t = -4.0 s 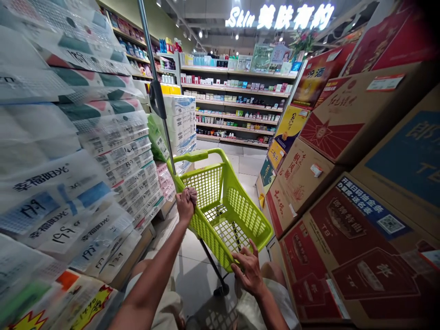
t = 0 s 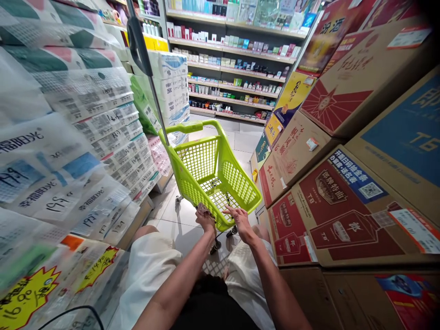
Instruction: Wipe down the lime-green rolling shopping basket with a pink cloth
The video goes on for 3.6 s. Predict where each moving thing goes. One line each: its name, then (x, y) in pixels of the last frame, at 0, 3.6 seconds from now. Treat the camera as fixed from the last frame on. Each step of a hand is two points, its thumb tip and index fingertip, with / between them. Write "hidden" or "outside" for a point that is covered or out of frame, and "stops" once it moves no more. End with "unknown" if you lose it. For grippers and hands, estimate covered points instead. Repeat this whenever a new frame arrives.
right hand: (234, 213)/(221, 209) (229, 194)/(225, 193)

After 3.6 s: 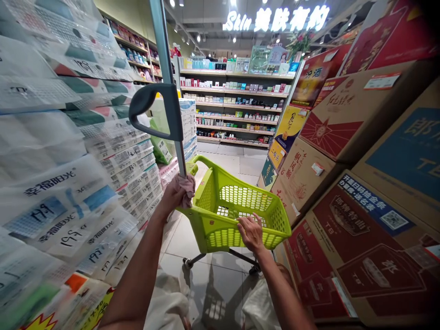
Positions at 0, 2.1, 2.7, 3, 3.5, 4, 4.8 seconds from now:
lime-green rolling shopping basket: (230, 209) (234, 207) (225, 205) (222, 204) (217, 200) (217, 196) (226, 202)
pink cloth: (186, 187) (204, 222) (197, 240) (213, 231) (206, 219) (184, 203) (208, 201)
left hand: (182, 178)/(174, 177) (212, 234)/(215, 222) (212, 245)/(212, 233) (214, 235)/(211, 235) (209, 224)/(209, 216) (189, 208)/(182, 198) unknown
right hand: (240, 224)/(235, 222) (235, 220)/(235, 229) (237, 219)/(240, 229) (242, 214)/(237, 221) (225, 234)/(216, 216) (248, 227)/(228, 227) (263, 224)/(247, 229)

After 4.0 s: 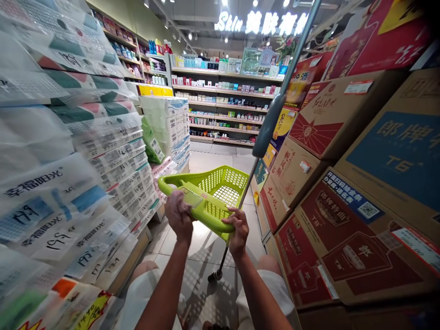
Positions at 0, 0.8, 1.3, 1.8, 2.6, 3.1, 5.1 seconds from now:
lime-green rolling shopping basket: (212, 194) (221, 200) (227, 198) (221, 195) (219, 199) (219, 199) (222, 201)
pink cloth: (179, 203) (203, 199) (217, 198) (193, 194) (197, 196) (175, 210) (196, 219)
right hand: (242, 223)/(223, 224) (256, 220)/(241, 225) (264, 211)/(252, 219) (244, 207)/(243, 214) (250, 203)/(248, 211) (245, 204)/(244, 213) (247, 205)/(244, 204)

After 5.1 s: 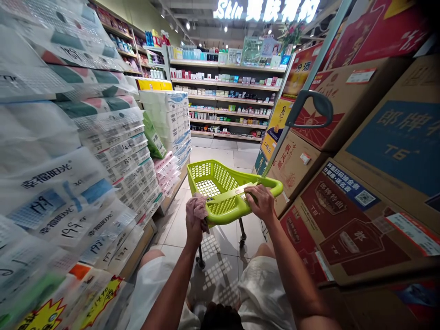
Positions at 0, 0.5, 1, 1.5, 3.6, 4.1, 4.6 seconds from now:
lime-green rolling shopping basket: (223, 191) (224, 190) (225, 191) (225, 191) (228, 192) (229, 198) (229, 208)
pink cloth: (199, 207) (205, 208) (204, 218) (199, 204) (210, 230) (220, 209) (228, 210)
left hand: (200, 206)/(199, 203) (202, 207)/(210, 206) (214, 216)/(210, 210) (203, 205)/(204, 204) (210, 217)/(216, 222) (224, 216)/(218, 207) (230, 211)/(231, 207)
right hand: (247, 194)/(244, 194) (250, 194)/(246, 193) (259, 193)/(252, 192) (256, 193)/(252, 192) (243, 208)/(238, 212) (253, 208)/(248, 214) (268, 217)/(263, 210)

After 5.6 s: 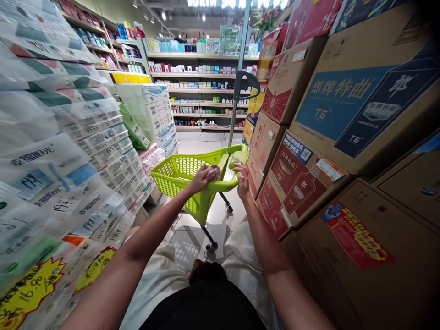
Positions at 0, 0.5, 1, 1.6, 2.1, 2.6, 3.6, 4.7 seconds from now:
pink cloth: (213, 172) (188, 181) (198, 181) (177, 181) (181, 184) (194, 180) (191, 186) (191, 187)
left hand: (216, 175)/(217, 175) (188, 185)/(188, 179) (199, 186)/(202, 180) (178, 190)/(183, 181) (176, 193)/(184, 182) (191, 187)/(198, 178) (185, 196)/(194, 187) (186, 198)/(195, 186)
right hand: (240, 174)/(231, 173) (244, 173)/(235, 174) (232, 172)/(236, 177) (233, 168)/(236, 172) (233, 167)/(235, 170) (233, 167)/(235, 171) (216, 181)/(219, 181) (220, 180)/(221, 181)

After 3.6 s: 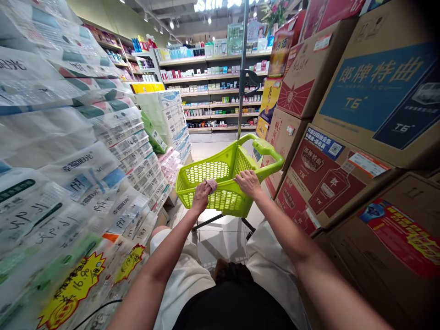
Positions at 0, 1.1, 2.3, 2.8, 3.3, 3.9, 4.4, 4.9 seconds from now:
lime-green rolling shopping basket: (221, 182) (225, 180) (221, 180) (219, 182) (216, 180) (215, 181) (210, 185) (210, 186)
pink cloth: (210, 185) (210, 186) (196, 191) (190, 191) (202, 190) (225, 187) (192, 196) (182, 200)
left hand: (205, 194)/(213, 186) (206, 196)/(213, 185) (202, 198)/(199, 190) (196, 196)/(192, 188) (206, 200)/(201, 187) (224, 198)/(224, 185) (194, 198)/(186, 193) (182, 196)/(174, 199)
right hand: (236, 179)/(238, 179) (239, 178)/(240, 179) (232, 179)/(233, 180) (230, 180)/(231, 181) (248, 173)/(253, 175) (247, 174)/(250, 177) (222, 180)/(232, 177) (221, 185)/(233, 187)

